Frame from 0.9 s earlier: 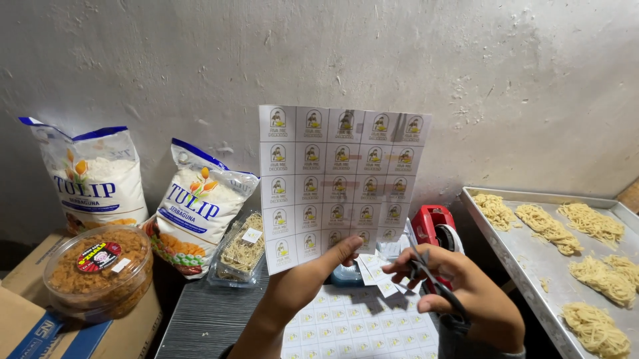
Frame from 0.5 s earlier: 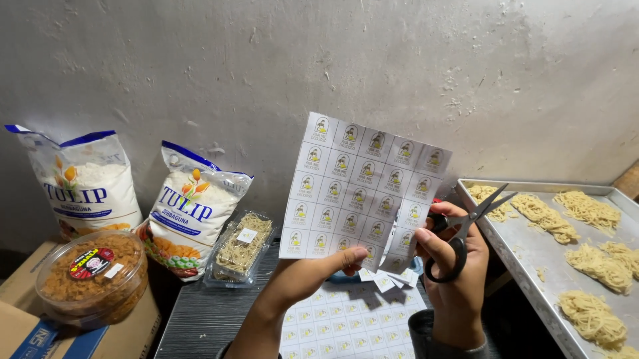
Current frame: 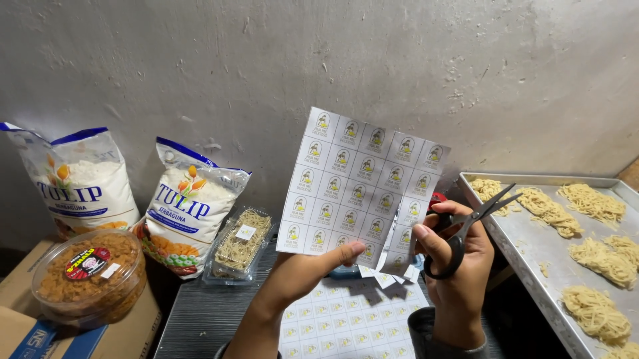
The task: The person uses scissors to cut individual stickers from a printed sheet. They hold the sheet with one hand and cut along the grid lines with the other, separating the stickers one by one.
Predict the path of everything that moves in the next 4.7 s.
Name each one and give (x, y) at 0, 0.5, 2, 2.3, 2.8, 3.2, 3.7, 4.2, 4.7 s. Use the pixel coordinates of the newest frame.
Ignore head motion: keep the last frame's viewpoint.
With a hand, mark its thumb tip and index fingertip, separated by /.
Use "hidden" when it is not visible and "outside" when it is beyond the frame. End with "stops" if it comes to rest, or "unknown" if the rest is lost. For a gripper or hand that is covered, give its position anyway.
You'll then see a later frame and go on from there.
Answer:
printed sticker sheet: (357, 191) (350, 266) (323, 265) (321, 257) (323, 269) (330, 290) (340, 308) (339, 316) (339, 319)
black-handled scissors: (462, 229) (412, 263) (418, 272) (434, 276) (385, 286) (404, 294) (395, 283) (400, 295) (403, 298)
left hand: (361, 247)/(357, 215) (314, 232)/(308, 187) (304, 225)/(308, 223) (300, 220)/(298, 225) (312, 229)/(311, 235) (314, 235)/(319, 232) (334, 259)/(328, 255) (340, 276)/(337, 255) (343, 280)/(342, 256)
right hand: (420, 226)/(436, 209) (383, 267)/(386, 247) (416, 298)/(428, 274) (430, 299)/(443, 280) (386, 322)/(378, 281) (391, 311)/(383, 272) (394, 310)/(383, 276) (394, 318)/(390, 293) (405, 319)/(395, 296)

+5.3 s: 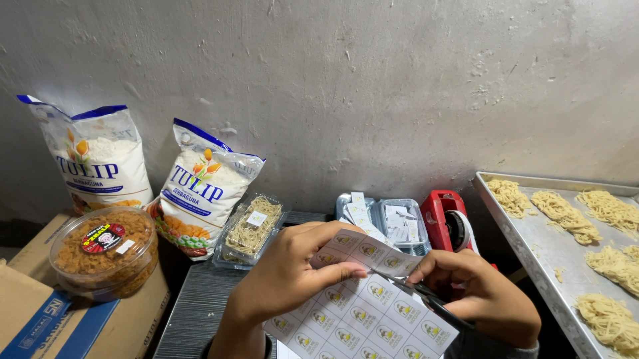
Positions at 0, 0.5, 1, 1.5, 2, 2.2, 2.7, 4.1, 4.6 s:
printed sticker sheet: (359, 307) (362, 309) (368, 310) (370, 303) (370, 305) (369, 305) (373, 308) (370, 310) (371, 314)
left hand: (366, 273)/(362, 245) (369, 277)/(367, 246) (374, 280)/(372, 245) (367, 272)/(371, 258) (369, 278)/(384, 250) (370, 278)/(384, 250) (376, 282)/(389, 252) (380, 291)/(393, 259) (386, 296)/(400, 265)
right hand: (425, 312)/(411, 292) (425, 312)/(414, 293) (420, 309)/(413, 292) (431, 308)/(425, 291) (439, 313)/(422, 293) (432, 318)/(421, 293) (428, 311)/(417, 291) (418, 317)/(411, 288) (418, 317)/(407, 285)

